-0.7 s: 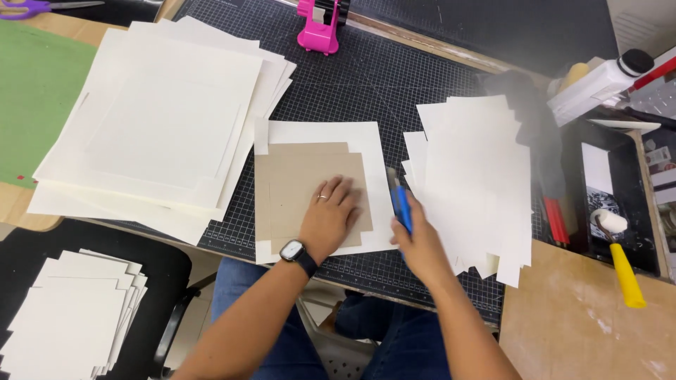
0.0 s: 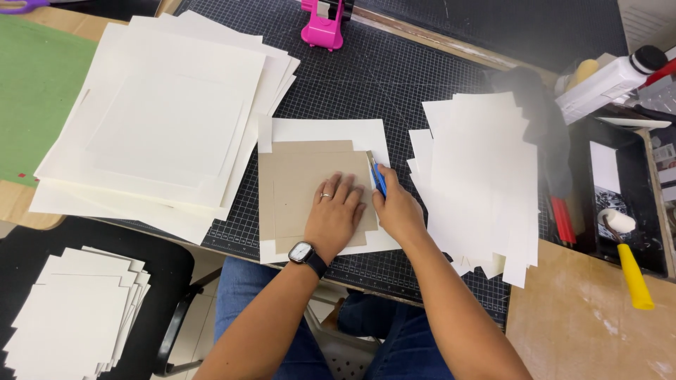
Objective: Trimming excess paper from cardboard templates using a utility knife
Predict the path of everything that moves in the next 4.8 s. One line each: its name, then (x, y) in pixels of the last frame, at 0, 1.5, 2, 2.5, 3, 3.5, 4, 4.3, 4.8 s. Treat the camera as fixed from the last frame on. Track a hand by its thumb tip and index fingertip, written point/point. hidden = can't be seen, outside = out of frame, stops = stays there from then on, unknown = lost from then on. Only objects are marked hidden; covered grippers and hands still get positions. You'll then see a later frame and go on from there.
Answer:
blue utility knife: (378, 179) (390, 254) (396, 284) (382, 266) (377, 265) (380, 271) (412, 260) (389, 207) (427, 239)
left hand: (363, 206)/(360, 189) (367, 205)/(361, 188) (366, 203)/(360, 191) (365, 203)/(359, 190) (365, 203)/(359, 191) (367, 205)/(361, 188) (326, 192)/(317, 177) (291, 176)/(264, 164) (296, 163)/(298, 142)
right hand: (378, 190)/(381, 170) (391, 275)/(391, 251) (393, 305)/(398, 269) (377, 285)/(385, 256) (373, 284)/(379, 254) (382, 294)/(379, 269) (406, 280)/(415, 249) (380, 216)/(397, 192) (416, 252)/(435, 226)

